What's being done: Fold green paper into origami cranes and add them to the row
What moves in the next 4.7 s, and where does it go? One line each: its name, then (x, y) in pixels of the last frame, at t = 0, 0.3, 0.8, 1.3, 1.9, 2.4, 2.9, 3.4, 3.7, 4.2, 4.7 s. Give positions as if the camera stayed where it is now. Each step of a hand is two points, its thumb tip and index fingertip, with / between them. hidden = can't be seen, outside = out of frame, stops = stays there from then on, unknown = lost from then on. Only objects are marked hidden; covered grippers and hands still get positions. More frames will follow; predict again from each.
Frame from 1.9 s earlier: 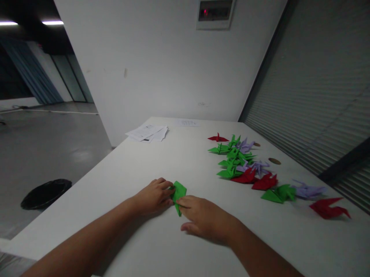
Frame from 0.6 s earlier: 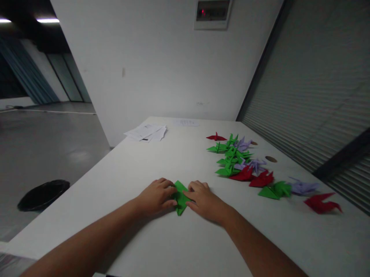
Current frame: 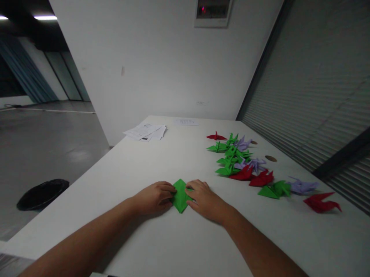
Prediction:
left hand: (171, 203)/(176, 204) (174, 206)/(177, 201) (171, 204)/(176, 193) (171, 198)/(175, 192) (165, 198)/(174, 191) (166, 192)/(172, 187) stops
right hand: (187, 202)/(184, 195) (186, 209)/(182, 193) (185, 208)/(182, 193) (189, 200)/(183, 195) (189, 198)/(182, 190) (189, 194)/(180, 185) (184, 193)/(181, 183) (185, 193)/(183, 185) (187, 193)/(184, 188) stops

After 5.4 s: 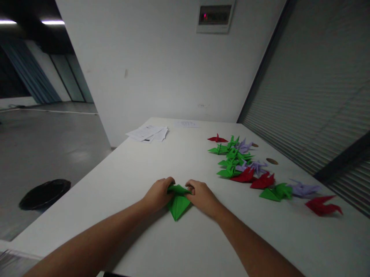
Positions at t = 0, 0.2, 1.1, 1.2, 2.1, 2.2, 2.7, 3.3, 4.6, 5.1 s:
green origami paper: (179, 201) (177, 201) (176, 206) (176, 206) (177, 205) (176, 205) (177, 205) (181, 199) (187, 190) (186, 189)
left hand: (170, 193)/(175, 188) (169, 193)/(174, 188) (171, 197)/(177, 195) (172, 198)/(178, 195) (171, 198)/(177, 196) (171, 198)/(177, 196) (172, 198)/(177, 195) (172, 191)/(175, 188) unknown
right hand: (188, 195)/(185, 190) (196, 202)/(186, 187) (188, 212)/(187, 214) (188, 212)/(185, 214) (182, 208)/(185, 206) (182, 208)/(183, 203) (183, 207)/(177, 181) (187, 200)/(190, 170) (191, 193)/(192, 190) (193, 181)/(201, 190)

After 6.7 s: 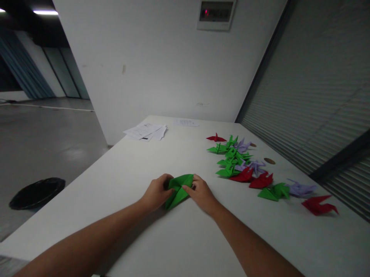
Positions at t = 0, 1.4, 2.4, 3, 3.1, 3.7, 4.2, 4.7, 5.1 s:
green origami paper: (178, 191) (182, 194) (179, 191) (182, 194) (182, 192) (186, 185) (181, 200) (179, 208) (179, 211)
left hand: (172, 191)/(174, 182) (175, 190)/(179, 187) (178, 187)/(173, 182) (180, 194)/(174, 183) (180, 196)/(175, 183) (182, 206)/(178, 191) (178, 186)/(175, 182) (174, 181)/(171, 177) (170, 177)/(167, 174)
right hand: (183, 185)/(185, 191) (184, 185)/(185, 186) (180, 186)/(187, 181) (178, 189)/(185, 175) (178, 187)/(186, 174) (184, 179)/(192, 171) (176, 195)/(182, 181) (173, 206)/(176, 188) (173, 208)/(174, 189)

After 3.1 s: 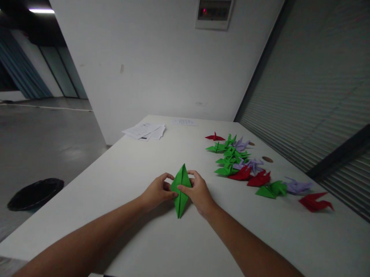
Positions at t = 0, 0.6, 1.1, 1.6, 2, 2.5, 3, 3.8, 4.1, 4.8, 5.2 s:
green origami paper: (181, 191) (185, 184) (179, 198) (178, 206) (178, 210) (185, 190) (175, 186) (179, 202) stops
left hand: (179, 195)/(174, 182) (181, 205)/(177, 190) (177, 185)/(174, 181) (173, 179)/(170, 176) (168, 176)/(166, 173) (180, 193)/(182, 191) (176, 183)/(173, 174) (171, 200)/(179, 196) (171, 199)/(179, 197) (179, 208)/(183, 200) (173, 208)/(173, 205)
right hand: (177, 186)/(184, 173) (182, 178)/(191, 170) (174, 194)/(180, 180) (172, 204)/(175, 186) (172, 207)/(173, 188) (180, 186)/(187, 180) (181, 186)/(178, 184) (183, 195)/(182, 192) (181, 199)/(176, 198) (187, 207)/(185, 208) (188, 213)/(185, 206)

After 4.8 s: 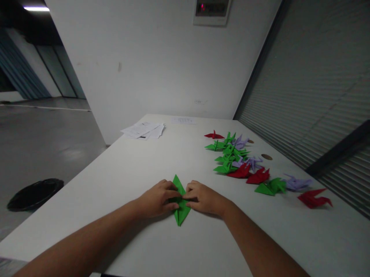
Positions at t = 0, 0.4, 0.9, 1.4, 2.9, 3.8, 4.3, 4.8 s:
green origami paper: (180, 201) (180, 200) (179, 201) (178, 200) (176, 200) (176, 201) (173, 203) (173, 205)
left hand: (178, 206)/(182, 198) (172, 207)/(172, 204) (169, 211)/(169, 204) (169, 212)/(176, 193) (165, 192)/(172, 183) (168, 194)/(173, 186) (169, 196)/(173, 188) (169, 200)/(177, 191)
right hand: (186, 205)/(184, 206) (187, 211)/(184, 204) (186, 216)/(182, 205) (186, 203)/(183, 202) (185, 194)/(180, 184) (196, 203)/(183, 194) (190, 207)/(180, 204) unknown

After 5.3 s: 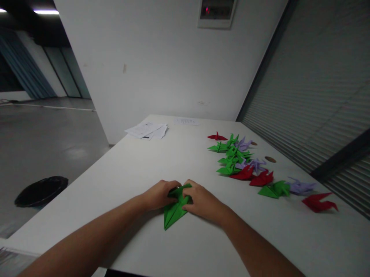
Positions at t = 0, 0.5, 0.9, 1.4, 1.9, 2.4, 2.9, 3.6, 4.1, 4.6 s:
left hand: (173, 201)/(181, 191) (178, 212)/(182, 195) (177, 214)/(185, 193) (178, 217)/(186, 192) (178, 215)/(185, 179) (178, 216)/(183, 174) (178, 216)/(185, 176) (178, 216)/(185, 178) (179, 216)/(187, 182) (174, 207)/(178, 191)
right hand: (185, 207)/(186, 203) (185, 207)/(185, 201) (190, 203)/(189, 203) (193, 201)/(190, 203) (191, 189)/(184, 173) (186, 197)/(187, 182) (190, 184)/(191, 182) (189, 203)/(190, 197) (191, 195)/(192, 189) (190, 193)/(189, 193)

